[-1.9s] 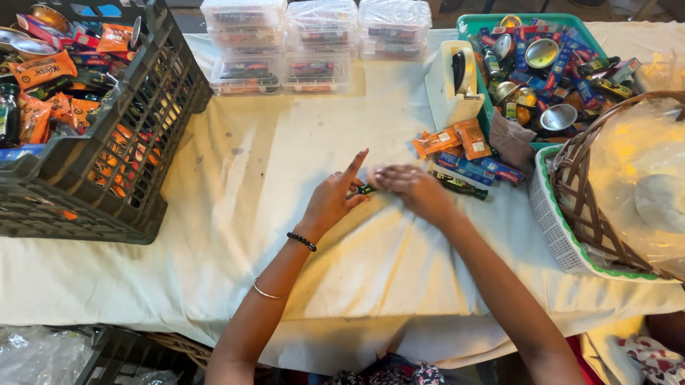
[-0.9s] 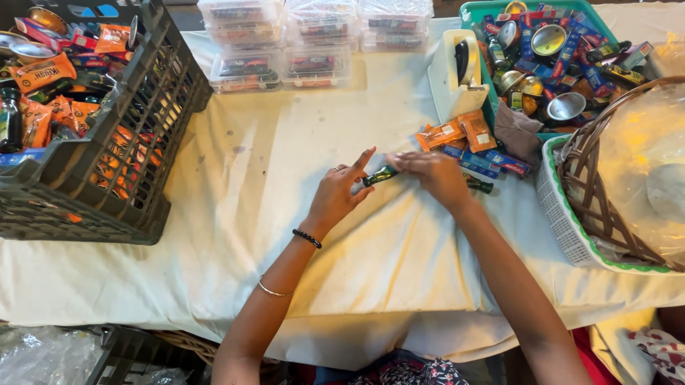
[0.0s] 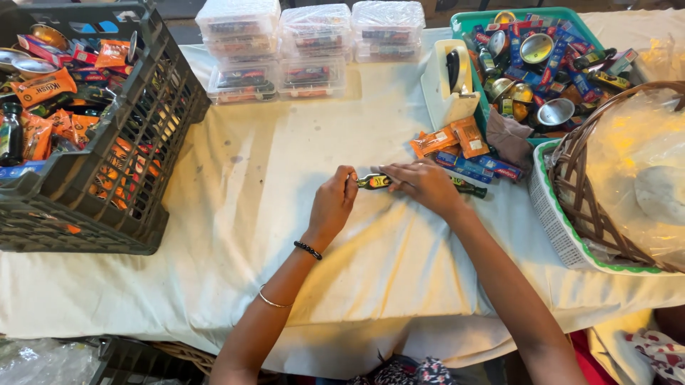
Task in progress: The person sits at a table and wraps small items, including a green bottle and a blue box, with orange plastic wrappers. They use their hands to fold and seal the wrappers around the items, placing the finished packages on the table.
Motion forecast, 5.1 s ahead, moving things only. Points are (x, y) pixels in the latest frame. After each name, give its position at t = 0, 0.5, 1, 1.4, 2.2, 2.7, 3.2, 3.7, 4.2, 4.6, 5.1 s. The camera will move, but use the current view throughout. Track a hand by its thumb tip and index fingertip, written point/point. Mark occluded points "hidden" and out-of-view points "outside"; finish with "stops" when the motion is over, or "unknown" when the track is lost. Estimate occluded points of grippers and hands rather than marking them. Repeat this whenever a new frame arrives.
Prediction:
small dark green bottle: (376, 182) (351, 183) (378, 193) (379, 187) (374, 178) (366, 187) (378, 175) (377, 174) (378, 180) (398, 183) (401, 186)
left hand: (354, 175)/(349, 173) (345, 174)/(343, 176) (364, 198)/(383, 183) (374, 189)/(372, 182) (357, 184)/(359, 172) (364, 195)/(361, 179) (363, 185)/(359, 175) (359, 182)/(361, 172) (377, 193)/(369, 176) (390, 202)/(393, 204) (391, 195)/(400, 197)
right hand: (391, 188)/(384, 168) (365, 201)/(357, 179) (375, 198)/(383, 185) (383, 192)/(391, 186) (391, 193)/(385, 170) (369, 207)/(367, 174) (420, 166)/(406, 148) (405, 180)/(396, 162) (384, 192)/(374, 172) (403, 163)/(398, 148) (406, 164)/(401, 158)

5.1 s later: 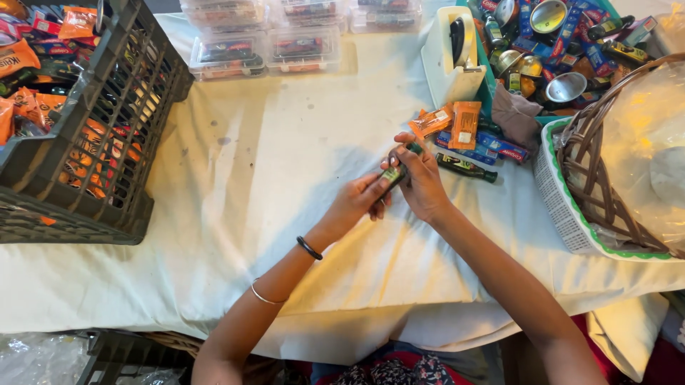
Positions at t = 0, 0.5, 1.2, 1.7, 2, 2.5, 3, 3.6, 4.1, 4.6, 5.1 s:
left hand: (385, 181)/(395, 182) (384, 188)/(390, 189) (377, 190)/(380, 165) (381, 191)/(385, 164) (379, 191)/(378, 160) (393, 195)/(386, 172) (386, 193)/(386, 175) (387, 191)/(386, 163) (389, 189)/(388, 166) (388, 189)/(386, 165) (384, 188)/(389, 172)
right hand: (401, 148)/(395, 141) (407, 146)/(402, 137) (414, 145)/(412, 137) (416, 146)/(412, 134) (420, 146)/(414, 137) (423, 141)/(413, 133) (420, 142)/(413, 134) (424, 142)/(415, 132) (427, 139)/(416, 132) (427, 141)/(416, 131) (433, 141)/(413, 130)

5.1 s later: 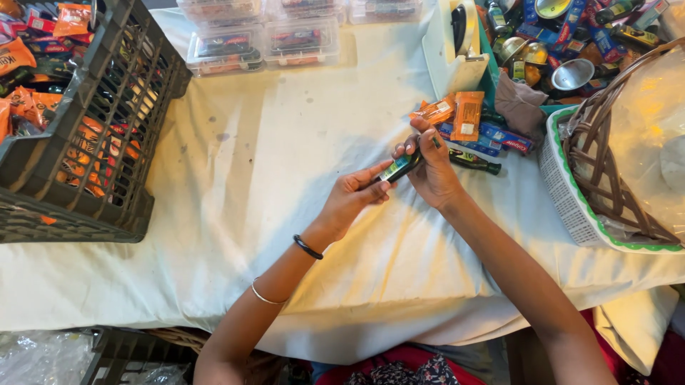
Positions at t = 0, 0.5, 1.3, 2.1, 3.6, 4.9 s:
left hand: (383, 181)/(388, 165) (389, 188)/(398, 181) (392, 188)/(394, 168) (391, 185)/(387, 154) stops

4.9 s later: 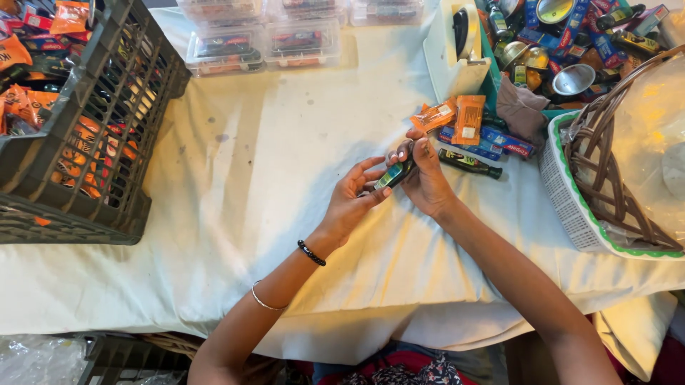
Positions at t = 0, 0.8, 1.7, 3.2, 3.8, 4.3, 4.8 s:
small dark green bottle: (395, 173) (391, 172) (387, 166) (369, 161) (361, 170) (354, 170) (340, 160)
orange sachet: (468, 120) (468, 120) (468, 120) (468, 120) (468, 120) (446, 113) (439, 116)
left hand: (390, 190)/(385, 158) (379, 178)/(386, 167) (388, 185)/(381, 160) (371, 201)/(366, 155) (365, 179)/(377, 163) (351, 158)/(370, 156) (330, 149)/(351, 142)
right hand: (425, 141)/(409, 135) (416, 141)/(407, 133) (418, 139)/(409, 128) (376, 182)/(354, 175) (434, 135)/(419, 105) (447, 135)/(449, 114) (443, 137)/(447, 125)

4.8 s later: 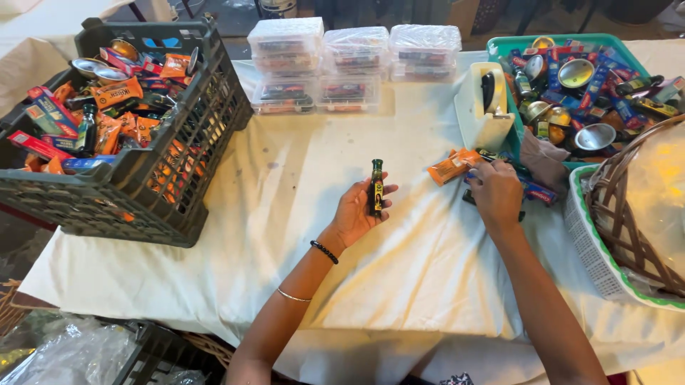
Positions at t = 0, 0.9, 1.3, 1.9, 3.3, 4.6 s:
small dark green bottle: (376, 189) (402, 194) (403, 196) (408, 204) (396, 207) (396, 191)
orange sachet: (468, 158) (453, 159) stops
small pale wiping cloth: hidden (413, 193) (402, 194) (410, 187) (413, 187) (460, 170)
left hand: (368, 179)/(386, 175) (406, 217)/(409, 184) (406, 225)/(398, 182) (411, 236)/(398, 172) (393, 200)/(402, 206) (401, 202)/(405, 185)
right hand: (472, 178)/(475, 167) (420, 196)/(411, 175) (412, 202)/(404, 191) (423, 194)/(417, 182) (427, 199)/(409, 184) (467, 163)/(465, 150)

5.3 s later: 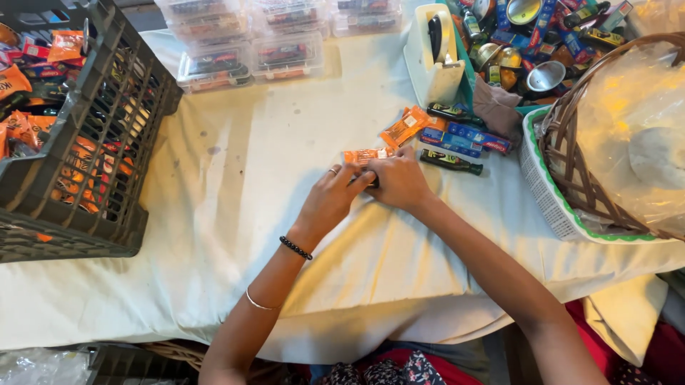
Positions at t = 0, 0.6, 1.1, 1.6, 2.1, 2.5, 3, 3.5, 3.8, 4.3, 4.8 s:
small dark green bottle: (372, 180) (380, 177) (356, 154) (363, 150) (367, 150) (365, 162) (365, 163) (359, 164) (362, 165) (363, 165) (366, 158)
small pale wiping cloth: hidden hidden (388, 133) (356, 164) (350, 169) (363, 153) (381, 148) (369, 152) (375, 153) (373, 150) (350, 171)
left hand: (359, 192)/(372, 175) (360, 188)/(376, 171) (347, 168)/(355, 161) (352, 175)/(354, 154) (359, 181)/(358, 156) (363, 183)/(358, 159) (360, 182)/(358, 162) (356, 180)/(350, 150) (354, 181)/(348, 149) (356, 185)/(349, 149) (359, 184)/(348, 148)
right hand: (363, 184)/(371, 176) (373, 187)/(381, 178) (397, 137)/(396, 125) (368, 172)/(356, 163) (366, 181)/(352, 172) (377, 157)/(369, 148) (386, 152)/(377, 139) (378, 165)/(367, 155) (383, 163)/(373, 151) (381, 159)/(370, 149) (359, 181)/(346, 173)

